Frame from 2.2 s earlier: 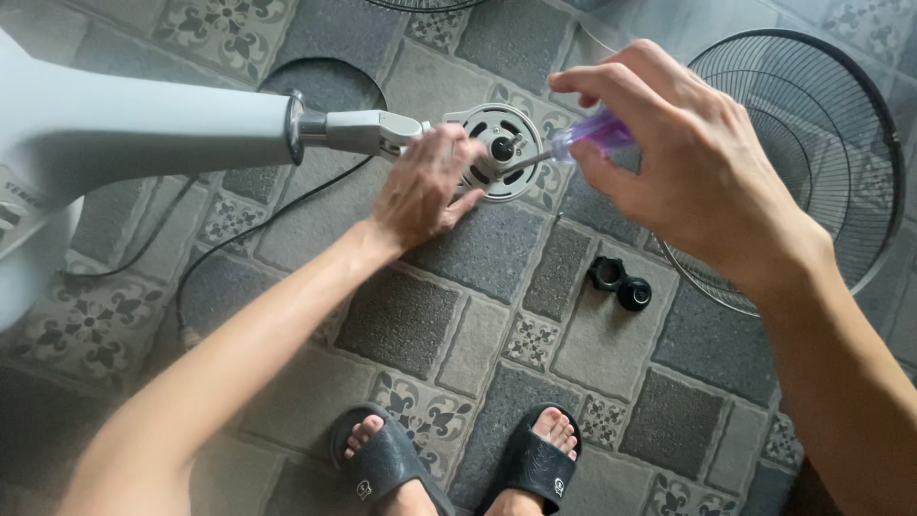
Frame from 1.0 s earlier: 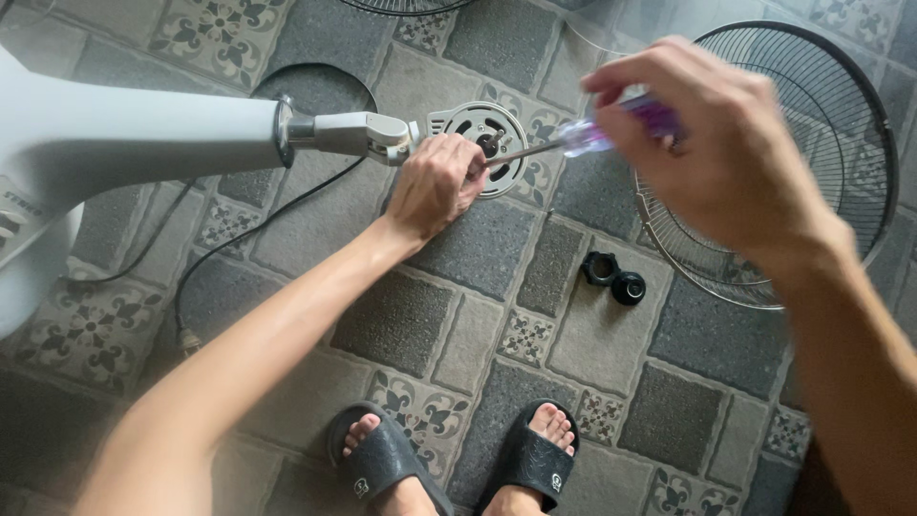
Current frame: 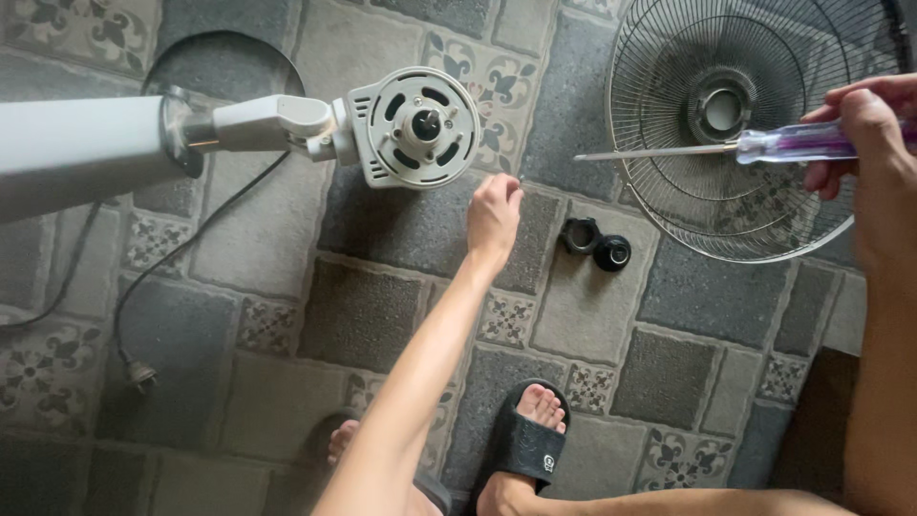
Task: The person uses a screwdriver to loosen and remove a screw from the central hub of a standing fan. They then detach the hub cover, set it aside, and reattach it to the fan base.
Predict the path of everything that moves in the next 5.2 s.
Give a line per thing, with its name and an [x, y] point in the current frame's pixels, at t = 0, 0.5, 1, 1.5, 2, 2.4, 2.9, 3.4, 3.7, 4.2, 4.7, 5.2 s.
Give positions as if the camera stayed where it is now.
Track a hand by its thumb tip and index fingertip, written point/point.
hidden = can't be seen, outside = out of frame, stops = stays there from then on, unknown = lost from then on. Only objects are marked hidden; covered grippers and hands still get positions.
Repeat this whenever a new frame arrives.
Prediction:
purple-handled screwdriver: [748, 146] [729, 127] [652, 99] [573, 88] [571, 88] [527, 88] [516, 58] [479, 84] [458, 100] [462, 97] [450, 95] [461, 89]
small metal screw: [450, 125] [450, 125] [450, 125] [450, 125] [446, 123] [442, 119] [439, 120] [429, 127] [424, 131] [426, 131] [422, 134] [428, 127]
left hand: [520, 189]/[515, 185] [523, 198]/[518, 185] [416, 229]/[370, 125] [386, 171]/[360, 65] [361, 162]/[364, 69] [367, 164]/[363, 70] [375, 188]/[361, 59] [376, 186]/[368, 60] [376, 184]/[368, 61] [379, 184]/[372, 63] [374, 180]/[373, 65] [394, 178]/[366, 59]
right hand: [858, 98]/[833, 114] [841, 72]/[822, 88] [767, 22]/[754, 40] [637, 10]/[633, 19] [638, 7]/[632, 18] [557, 31]/[568, 34] outside [485, 19]/outside [450, 40]/[466, 20] [467, 89]/[463, 34] [477, 61]/[441, 31] [456, 13]/outside

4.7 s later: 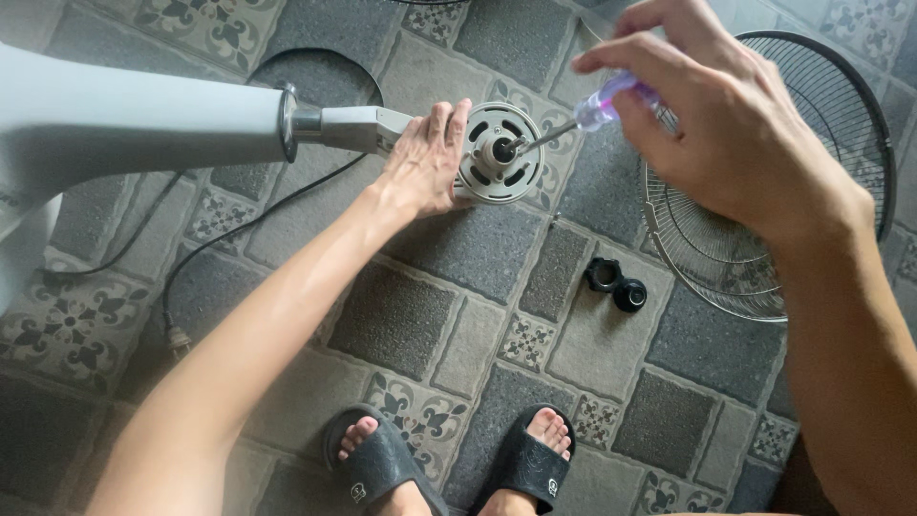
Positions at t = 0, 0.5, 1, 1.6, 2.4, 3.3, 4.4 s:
purple-handled screwdriver: [590, 115] [598, 111] [618, 116] [618, 112] [612, 111] [601, 95] [606, 94]
left hand: [436, 196]/[461, 97] [456, 196]/[459, 91] [465, 192]/[463, 90] [435, 187]/[461, 88] [436, 186]/[463, 87] [454, 183]/[461, 84] [442, 192]/[462, 89]
right hand: [620, 92]/[596, 67] [612, 56]/[595, 39] [623, 75]/[610, 43] [614, 98]/[602, 42] [633, 92]/[603, 34] [598, 69]/outside [622, 58]/outside

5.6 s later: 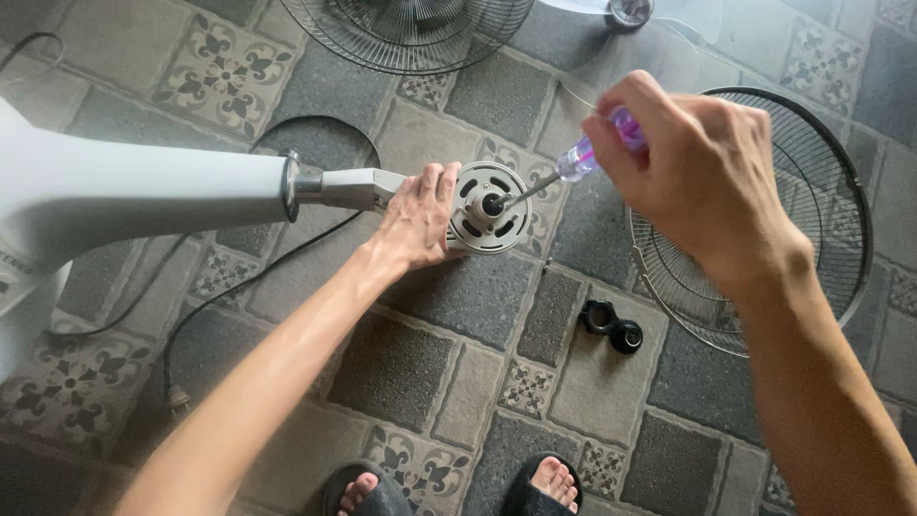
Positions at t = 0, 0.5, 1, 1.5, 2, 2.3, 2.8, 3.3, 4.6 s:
purple-handled screwdriver: [573, 165] [576, 174] [577, 175] [580, 177] [577, 184] [583, 190] [580, 179] [574, 178] [563, 188]
small metal screw: [507, 205] [506, 205] [507, 206] [514, 209] [519, 212] [529, 212] [520, 215] [507, 213] [493, 213]
right hand: [593, 130]/[610, 117] [582, 136]/[608, 132] [579, 148]/[587, 102] [584, 145]/[585, 103] [586, 161]/[589, 114] [594, 186]/[572, 124] [598, 163]/[579, 119] [592, 156]/[574, 117] [581, 147]/[577, 94]

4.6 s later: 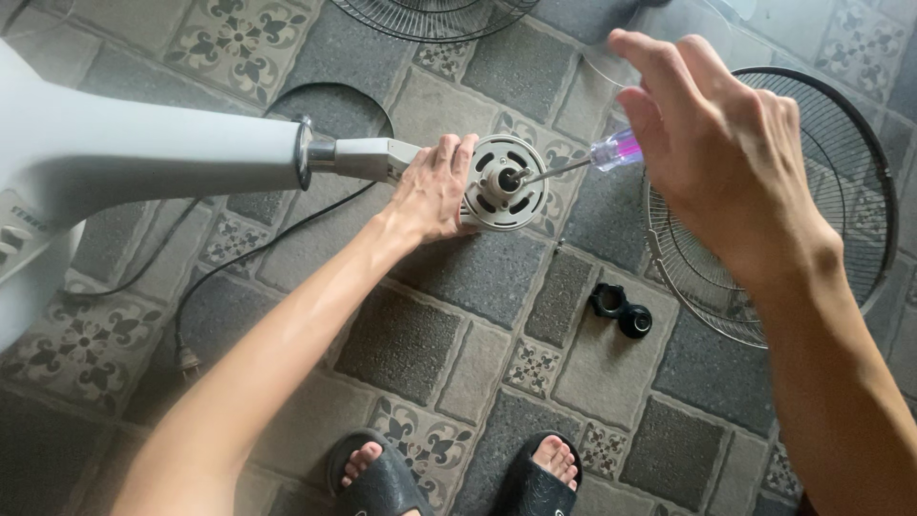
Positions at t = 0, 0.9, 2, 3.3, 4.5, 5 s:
purple-handled screwdriver: [603, 156] [614, 162] [615, 150] hidden [777, 240] [739, 228]
small metal screw: [524, 181] hidden hidden [546, 163] hidden hidden
left hand: [439, 216]/[468, 132] [519, 185]/[522, 166] [505, 180]/[507, 172] [542, 169]/[546, 167] [536, 246]/[537, 239] [559, 231]/[556, 228]
right hand: [627, 110]/[628, 49] [611, 117]/[617, 60] [611, 121]/[617, 70] unknown

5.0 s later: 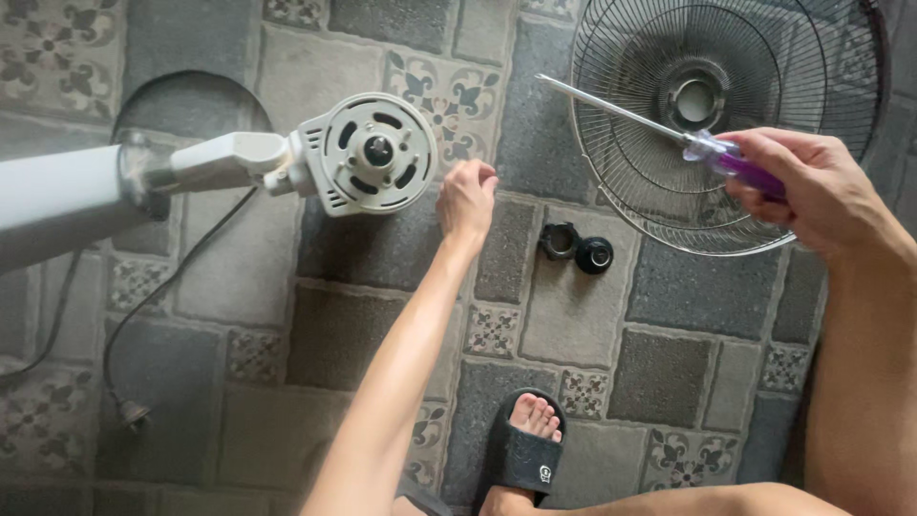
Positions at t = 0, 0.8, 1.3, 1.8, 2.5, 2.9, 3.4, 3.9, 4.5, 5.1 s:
purple-handled screwdriver: [693, 143] [679, 127] [548, 83] [481, 104] [482, 113] [482, 87] [395, 114] [344, 121] [297, 135] [303, 126]
small metal screw: [368, 128] [368, 128] [368, 128] [368, 128] [376, 141] [380, 140] [363, 145] [352, 153] [338, 160] [343, 155]
left hand: [493, 178]/[489, 174] [468, 261]/[475, 241] [371, 234]/[265, 104] [368, 211]/[312, 105] [345, 202]/[330, 109] [347, 197]/[335, 106] [353, 213]/[324, 101] [358, 213]/[338, 106] stops
right hand: [745, 137]/[715, 147] [734, 135]/[711, 121] [607, 82]/[612, 50] [514, 91]/[525, 61] [512, 80]/[535, 56] [510, 65]/[526, 33] [385, 72]/[432, 61] [345, 120]/[327, 62] [272, 96]/[249, 36] [262, 80]/[253, 15]

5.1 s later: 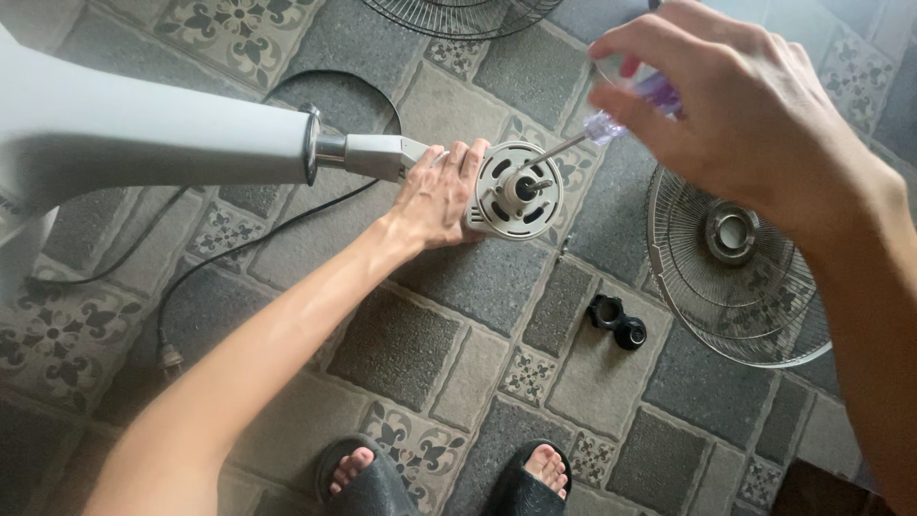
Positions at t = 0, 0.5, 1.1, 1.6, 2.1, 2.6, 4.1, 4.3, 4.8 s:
purple-handled screwdriver: [599, 128] [601, 127] [611, 117] [610, 127] [609, 127] [613, 123] [611, 117] [623, 116] [650, 129]
small metal screw: [521, 168] [523, 168] [534, 165] [536, 167] [536, 168] [534, 167] [530, 162] [537, 162] [561, 166]
left hand: [448, 222]/[479, 135] [447, 218]/[479, 136] [446, 210]/[481, 135] [447, 213]/[482, 135] [447, 219]/[480, 134] [447, 213]/[482, 136] [444, 211]/[479, 135] [464, 212]/[480, 134] [451, 199]/[484, 136]
right hand: [607, 91]/[606, 55] [615, 92]/[610, 54] [636, 67]/[621, 26] [620, 91]/[618, 39] [614, 84]/[615, 45] [625, 69]/[620, 40] [618, 86]/[619, 16] [639, 58]/[635, 11] [661, 79]/[667, 26]

